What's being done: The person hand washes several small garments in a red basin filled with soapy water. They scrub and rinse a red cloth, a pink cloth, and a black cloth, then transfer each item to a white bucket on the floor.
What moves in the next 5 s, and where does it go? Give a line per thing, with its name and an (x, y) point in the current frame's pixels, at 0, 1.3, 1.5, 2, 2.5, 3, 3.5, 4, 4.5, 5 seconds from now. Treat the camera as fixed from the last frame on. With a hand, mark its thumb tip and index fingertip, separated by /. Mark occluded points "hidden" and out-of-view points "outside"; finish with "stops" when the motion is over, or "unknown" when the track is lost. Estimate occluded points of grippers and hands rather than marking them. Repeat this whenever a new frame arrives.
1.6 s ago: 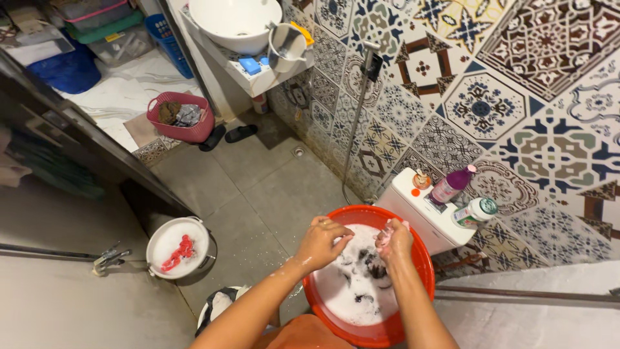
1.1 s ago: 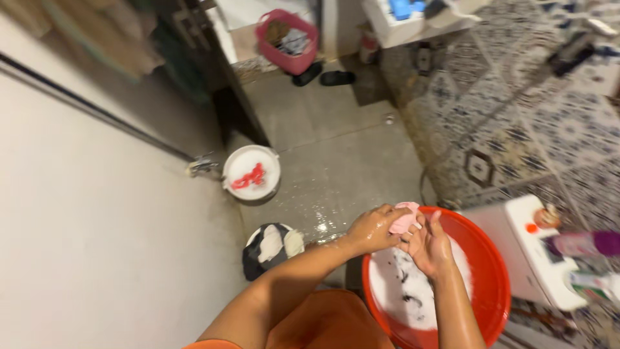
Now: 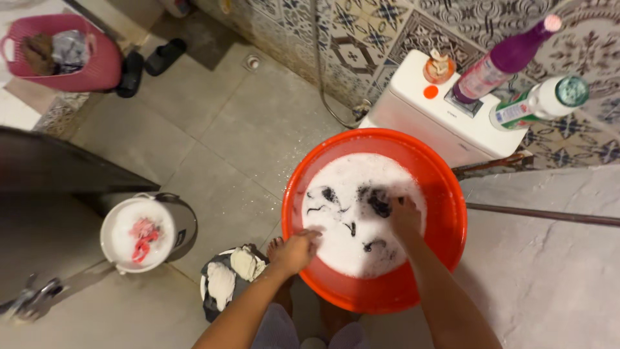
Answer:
black underwear: (378, 202) (456, 230) (475, 246) (512, 299) (377, 266) outside outside outside outside (483, 245)
white soap bar: hidden hidden (449, 244) (520, 249) (433, 274) (490, 281) (611, 246) (494, 179) (536, 210) (442, 216)
left hand: (314, 245)/(318, 231) (418, 194)/(413, 182) (408, 184)/(415, 171) (409, 185)/(413, 162) (372, 200)/(419, 175) (390, 143)/(467, 142) (397, 153)/(441, 188) (454, 178)/(501, 193) (521, 178)/(573, 173) (393, 151)/(405, 167)
right hand: (395, 212)/(392, 193) (437, 214)/(432, 220) (460, 231)/(460, 225) (519, 247)/(530, 245) (434, 248)/(434, 236) (446, 272)/(451, 245) outside (476, 172)/(481, 165) (535, 203)/(523, 180) (475, 199)/(467, 181)

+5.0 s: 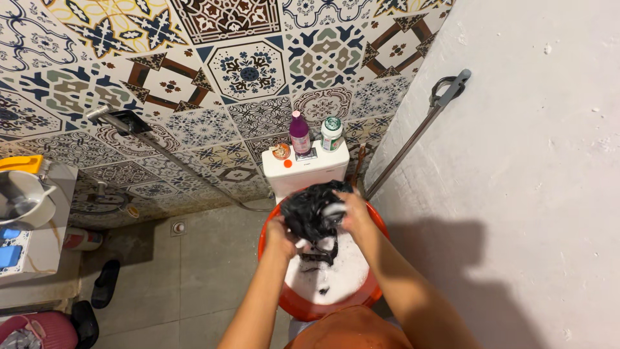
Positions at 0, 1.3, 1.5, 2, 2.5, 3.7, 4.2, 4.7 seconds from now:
black underwear: (314, 209) (323, 186) (331, 198) (328, 223) (328, 259) (321, 242) (328, 228) (326, 227)
left hand: (279, 204)/(297, 205) (318, 198)/(337, 197) (323, 202)/(339, 196) (308, 214)/(316, 221) (327, 260)/(331, 257) (309, 232)/(317, 230) (313, 230)/(319, 225) (293, 208)/(299, 202)
right hand: (337, 190)/(329, 186) (331, 201)/(334, 188) (347, 188)/(335, 186) (332, 210)/(328, 210) (327, 234)/(318, 238) (309, 214)/(314, 225) (334, 203)/(337, 208) (351, 202)/(353, 197)

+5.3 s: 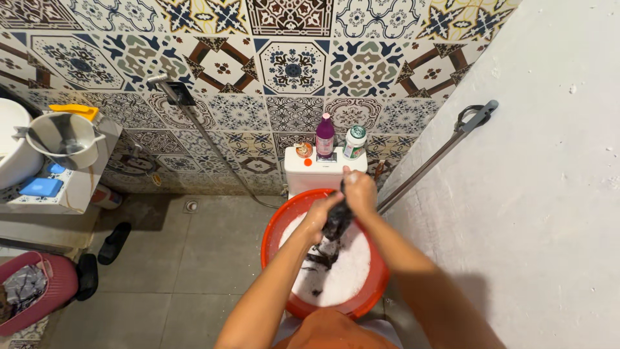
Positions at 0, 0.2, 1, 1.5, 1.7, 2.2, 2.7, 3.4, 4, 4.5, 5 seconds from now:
black underwear: (338, 217) (353, 217) (338, 198) (350, 213) (352, 191) (343, 182) (353, 236) (343, 203) (363, 196) (340, 190) (351, 198)
left hand: (336, 198)/(344, 206) (347, 211)/(333, 210) (330, 177)/(337, 181) (350, 193)/(359, 198) (362, 213)/(359, 204) (311, 149)/(324, 135) (347, 188)/(353, 191) (323, 190)/(314, 177) (362, 172)/(364, 168) (331, 165)/(344, 164) (348, 176)/(356, 182)
right hand: (343, 171)/(346, 187) (356, 177)/(361, 192) (344, 179)/(344, 183) (344, 158)/(353, 165) (344, 157)/(348, 156) (396, 195)/(383, 185) (343, 181)/(344, 185) (365, 175)/(356, 181) (388, 197)/(383, 185) (342, 169)/(347, 182) (352, 156)/(356, 169)

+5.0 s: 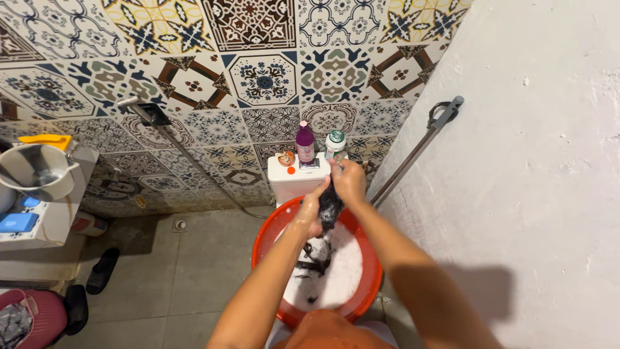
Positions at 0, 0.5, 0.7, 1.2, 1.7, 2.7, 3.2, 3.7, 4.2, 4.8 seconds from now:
black underwear: (330, 204) (326, 188) (331, 196) (325, 215) (339, 208) (334, 218) (326, 195) (316, 235) (324, 230) (315, 240)
left hand: (325, 182)/(334, 187) (294, 155)/(296, 152) (295, 166)/(295, 160) (321, 180)/(328, 184) (340, 205)/(324, 180) (328, 195)/(341, 206) (316, 170)/(325, 159) (322, 212)/(326, 213) (322, 214)/(327, 215) (289, 230)/(289, 235)
right hand: (326, 162)/(332, 174) (359, 177)/(354, 180) (360, 169)/(358, 167) (319, 172)/(326, 181) (328, 183)/(333, 191) (319, 173)/(331, 181) (353, 199)/(336, 207) (314, 211)/(319, 212) (326, 204)/(328, 208) (345, 226)/(351, 232)

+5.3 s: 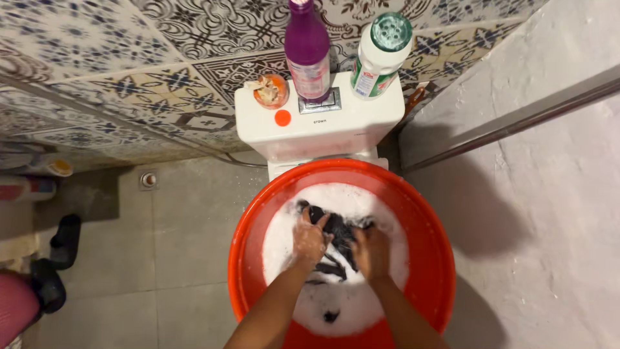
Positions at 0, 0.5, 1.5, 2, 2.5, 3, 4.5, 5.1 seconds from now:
black underwear: (337, 233) (336, 241) (310, 236) (360, 238) (337, 253) (350, 217) (254, 79) (193, 148)
left hand: (328, 234)/(324, 212) (334, 222)/(340, 218) (318, 224)/(329, 226) (356, 239)/(346, 233) (329, 243)/(344, 243) (321, 261)/(339, 256) unknown
right hand: (358, 238)/(363, 228) (329, 218)/(328, 218) (319, 220)/(323, 231) (381, 222)/(386, 220) (327, 282)/(343, 290) (347, 264)/(345, 252) (145, 204)/(165, 188) outside

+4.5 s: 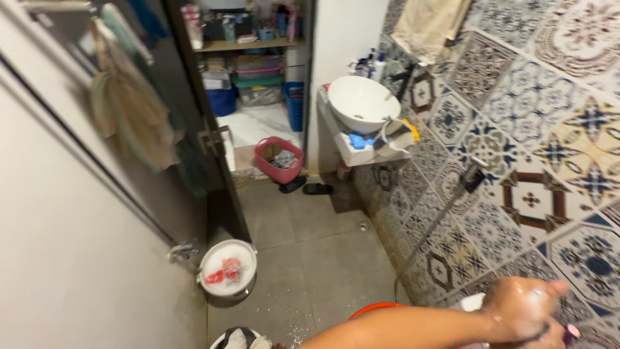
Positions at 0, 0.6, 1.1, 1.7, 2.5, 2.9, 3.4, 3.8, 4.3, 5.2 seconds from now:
black underwear: (538, 330) (462, 287) (328, 236) (235, 275) (235, 275) (235, 275) (235, 275) (235, 275) (235, 275) hidden
left hand: (558, 299)/(557, 298) (455, 235)/(462, 254) (326, 195)/(329, 211) (226, 198)/(238, 199) outside outside outside outside outside outside
right hand: (532, 317)/(530, 318) (484, 283)/(483, 295) (387, 244)/(394, 245) outside outside outside outside outside outside outside

